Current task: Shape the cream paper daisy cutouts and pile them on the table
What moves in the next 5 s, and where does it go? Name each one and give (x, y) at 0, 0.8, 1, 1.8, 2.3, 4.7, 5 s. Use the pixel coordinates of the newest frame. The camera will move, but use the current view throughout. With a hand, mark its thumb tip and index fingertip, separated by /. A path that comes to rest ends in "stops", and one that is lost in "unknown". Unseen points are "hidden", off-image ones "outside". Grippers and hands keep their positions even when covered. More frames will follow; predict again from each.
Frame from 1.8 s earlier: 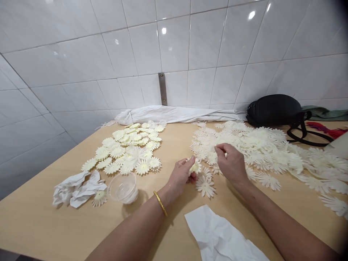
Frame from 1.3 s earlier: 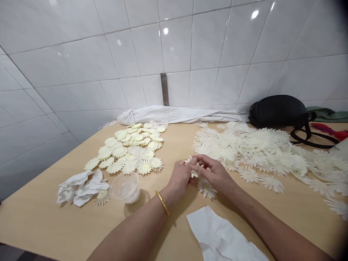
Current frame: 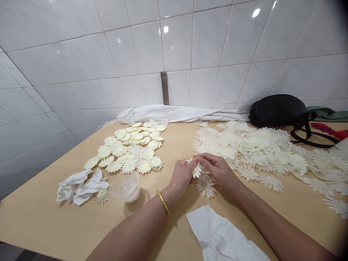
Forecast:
small stack of cream paper daisy cutouts: (195, 168) (195, 165) (194, 166) (197, 166) (196, 164) (193, 160) (196, 165)
right hand: (200, 158)/(194, 162) (207, 154)/(201, 153) (197, 163)/(193, 158) (219, 147)/(219, 152) (204, 154)/(199, 158) unknown

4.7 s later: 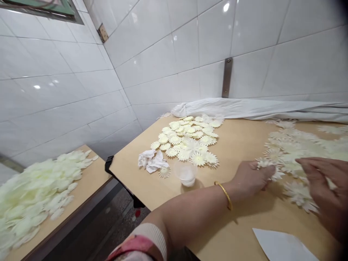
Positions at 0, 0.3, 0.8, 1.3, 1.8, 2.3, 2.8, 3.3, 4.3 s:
small stack of cream paper daisy cutouts: (270, 169) (275, 176) (285, 178) (271, 171) (271, 172) (274, 173) (264, 170) (258, 167) (273, 173)
left hand: (281, 165)/(270, 176) (290, 172)/(276, 181) (307, 175)/(292, 185) (297, 175)/(284, 174) (294, 179)/(279, 175) (293, 175)/(279, 178) (280, 167)/(270, 172) (272, 165)/(264, 170) (292, 168)/(275, 179)

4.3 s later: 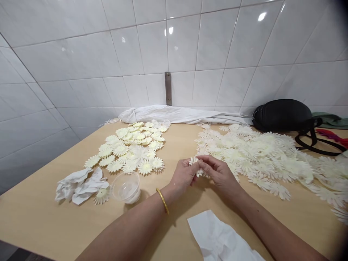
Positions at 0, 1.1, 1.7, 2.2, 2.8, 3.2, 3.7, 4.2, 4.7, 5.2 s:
left hand: (205, 160)/(198, 170) (202, 160)/(201, 169) (195, 153)/(201, 175) (207, 165)/(203, 172) (204, 162)/(200, 171) (206, 159)/(196, 172) (206, 160)/(203, 172) (201, 159)/(200, 167) (203, 158)/(198, 171) (205, 163)/(203, 167)
right hand: (202, 162)/(197, 160) (213, 155)/(209, 158) (203, 162)/(195, 165) (217, 153)/(217, 156) (210, 156)/(206, 157) (199, 169)/(196, 170) (205, 160)/(206, 168) (217, 154)/(217, 154) (199, 165)/(195, 164) (204, 160)/(205, 167)

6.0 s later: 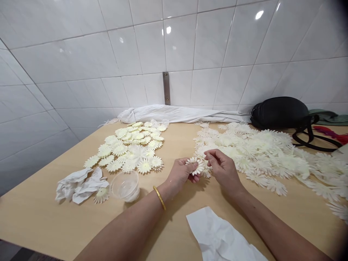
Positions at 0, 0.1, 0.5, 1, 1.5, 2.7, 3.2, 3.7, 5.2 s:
left hand: (202, 162)/(200, 167) (202, 162)/(201, 167) (203, 158)/(198, 171) (198, 154)/(198, 171) (203, 163)/(198, 164) (204, 162)/(201, 166) (202, 160)/(194, 170) (198, 159)/(193, 161) (201, 164)/(198, 166)
right hand: (208, 154)/(205, 157) (206, 154)/(203, 157) (196, 166)/(195, 166) (200, 159)/(203, 166) (203, 157)/(206, 164) (209, 152)/(203, 155) (199, 161)/(196, 163) (207, 153)/(208, 159) (211, 154)/(207, 153)

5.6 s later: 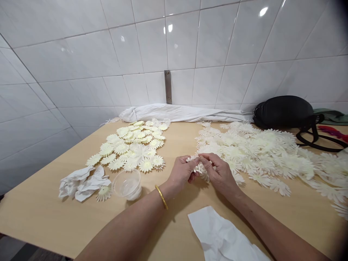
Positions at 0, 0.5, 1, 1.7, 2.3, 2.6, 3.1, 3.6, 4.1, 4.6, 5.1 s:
small stack of cream paper daisy cutouts: (196, 164) (195, 165) (193, 161) (195, 163) (194, 167) (197, 165) (202, 166) (198, 161) (197, 167) (203, 163) (191, 157)
left hand: (204, 157)/(199, 166) (201, 156)/(200, 164) (199, 159)/(197, 163) (207, 162)/(199, 168) (195, 149)/(196, 164) (199, 154)/(202, 166) (206, 160)/(204, 168) (202, 160)/(200, 165) (209, 165)/(199, 171) (207, 161)/(206, 171) (193, 156)/(193, 159)
right hand: (203, 159)/(198, 158) (211, 154)/(211, 160) (213, 152)/(216, 161) (198, 165)/(196, 159) (202, 159)/(201, 157) (202, 160)/(201, 167) (210, 153)/(214, 165) (215, 152)/(211, 154) (201, 159)/(196, 165) (207, 154)/(211, 163) (208, 158)/(205, 158)

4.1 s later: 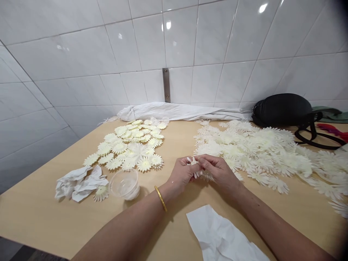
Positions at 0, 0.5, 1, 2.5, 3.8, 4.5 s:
small stack of cream paper daisy cutouts: (195, 166) (201, 162) (190, 156) (196, 160) (201, 162) (205, 161)
left hand: (207, 164)/(198, 170) (206, 159)/(204, 170) (192, 154)/(191, 158) (205, 164)/(196, 169) (200, 156)/(199, 164) (203, 164)/(199, 166)
right hand: (200, 158)/(194, 164) (206, 153)/(210, 162) (207, 157)/(204, 157) (201, 160)/(202, 163) (204, 156)/(205, 163) (203, 158)/(204, 155)

